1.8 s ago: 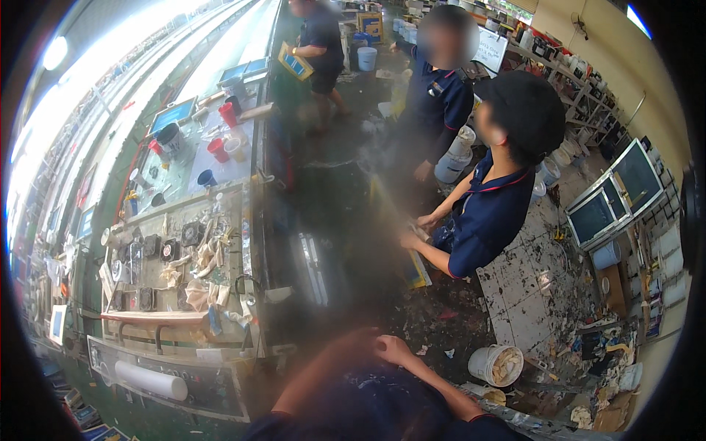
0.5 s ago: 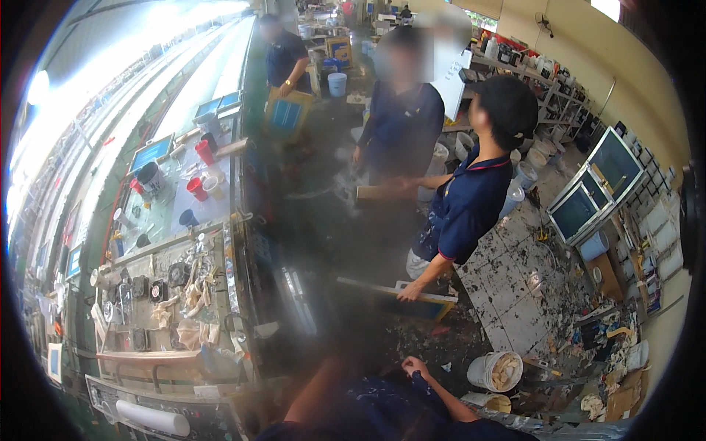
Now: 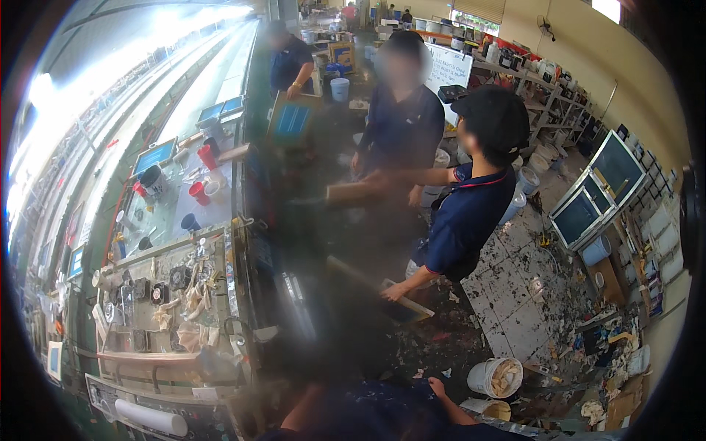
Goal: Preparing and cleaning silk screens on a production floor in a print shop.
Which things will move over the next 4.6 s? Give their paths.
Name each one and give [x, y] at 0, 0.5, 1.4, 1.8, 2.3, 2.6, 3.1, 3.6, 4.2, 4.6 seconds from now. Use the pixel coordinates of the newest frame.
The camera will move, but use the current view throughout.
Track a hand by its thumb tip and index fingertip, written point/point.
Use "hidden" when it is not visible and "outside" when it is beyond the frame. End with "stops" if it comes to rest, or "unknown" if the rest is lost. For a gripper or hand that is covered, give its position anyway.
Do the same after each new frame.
left hand: [328, 384]/[328, 382] [334, 383]/[334, 379] [330, 384]/[331, 382] [357, 376]/[358, 369] [382, 376]/[386, 358] [383, 375]/[387, 357] [380, 373]/[385, 358] stops
right hand: [424, 384]/[424, 382] [414, 376]/[415, 374] [415, 376]/[416, 378] [402, 371]/[403, 371] [380, 377]/[379, 368] stops

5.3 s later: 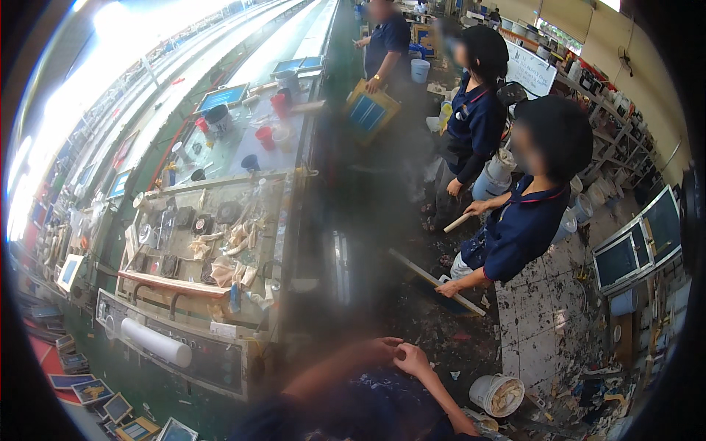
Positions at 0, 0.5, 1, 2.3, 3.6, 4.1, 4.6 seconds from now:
left hand: [397, 349]/[403, 346] [392, 355]/[401, 343] [393, 353]/[402, 341] [400, 349]/[406, 340] [386, 319]/[384, 319] [471, 195]/[468, 184] [460, 243]/[464, 246]
right hand: [396, 358]/[399, 353] [394, 358]/[397, 353] [395, 356]/[399, 351] [405, 354]/[406, 350] [455, 341]/[459, 340] [464, 334]/[466, 333] [458, 334]/[458, 336]

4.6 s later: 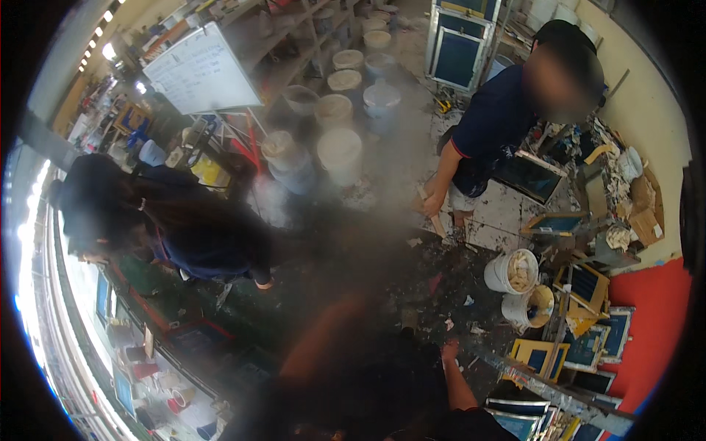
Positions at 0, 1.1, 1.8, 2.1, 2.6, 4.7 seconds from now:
left hand: [365, 306]/[370, 299] [400, 333]/[398, 329] [418, 329]/[416, 326] [413, 326]/[411, 323] [411, 329]/[409, 325] [195, 399]/[184, 400]
right hand: [449, 337]/[451, 335] [496, 323]/[497, 322] [492, 329]/[491, 329] [493, 337]/[492, 338] [494, 317]/[494, 317] [444, 310]/[445, 308]

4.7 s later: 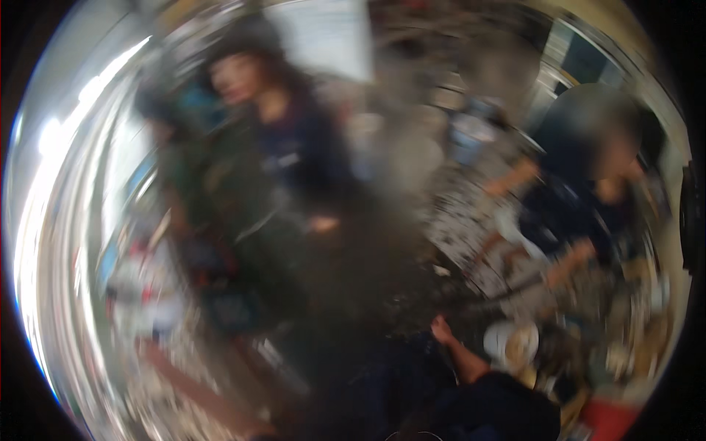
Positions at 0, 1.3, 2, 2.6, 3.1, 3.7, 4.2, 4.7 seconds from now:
left hand: [161, 303]/[150, 300] [340, 331]/[324, 320] [368, 324]/[366, 319] [373, 340]/[371, 336] [420, 337]/[417, 335] [454, 345]/[451, 343] stops
right hand: [432, 326]/[434, 324] [454, 348]/[453, 349] [453, 356]/[452, 356] [456, 350]/[458, 348] [457, 348]/[459, 345] [457, 347]/[463, 343] stops

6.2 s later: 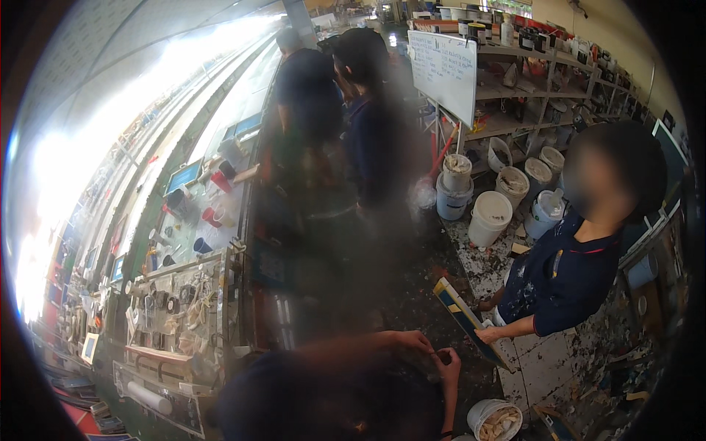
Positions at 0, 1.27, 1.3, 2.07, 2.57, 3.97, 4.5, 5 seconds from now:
left hand: [431, 352]/[432, 353] [440, 356]/[441, 353] [441, 357]/[442, 354] [447, 344]/[446, 345] [488, 319]/[493, 311] [528, 372]/[527, 374] [544, 384]/[543, 386] [574, 413]/[571, 417]
right hand: [434, 356]/[441, 354] [441, 361]/[432, 358] [443, 362]/[433, 359] [513, 332]/[505, 330] [411, 378]/[408, 378] [459, 413]/[458, 412] [460, 429]/[457, 429] [464, 413]/[460, 412]

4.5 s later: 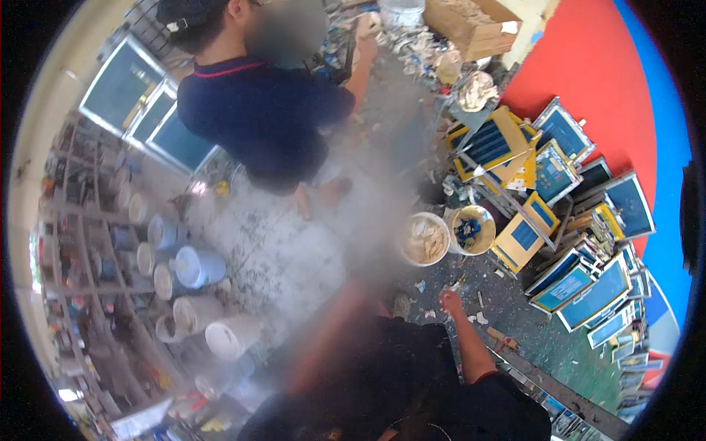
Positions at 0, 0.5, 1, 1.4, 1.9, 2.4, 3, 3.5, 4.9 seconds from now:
left hand: [370, 285]/[371, 278] [396, 223]/[400, 218] [368, 252]/[372, 246] [338, 218]/[340, 213] [331, 196]/[332, 196] [284, 186]/[287, 188] [288, 168]/[293, 170] [288, 180]/[291, 183] outside
right hand: [438, 297]/[439, 300] [421, 309]/[422, 313] [410, 305]/[413, 307] [406, 285]/[409, 283] [410, 236]/[415, 236] [386, 175]/[388, 181] [395, 167]/[393, 163] [391, 188]/[390, 187] [481, 56]/[481, 53]

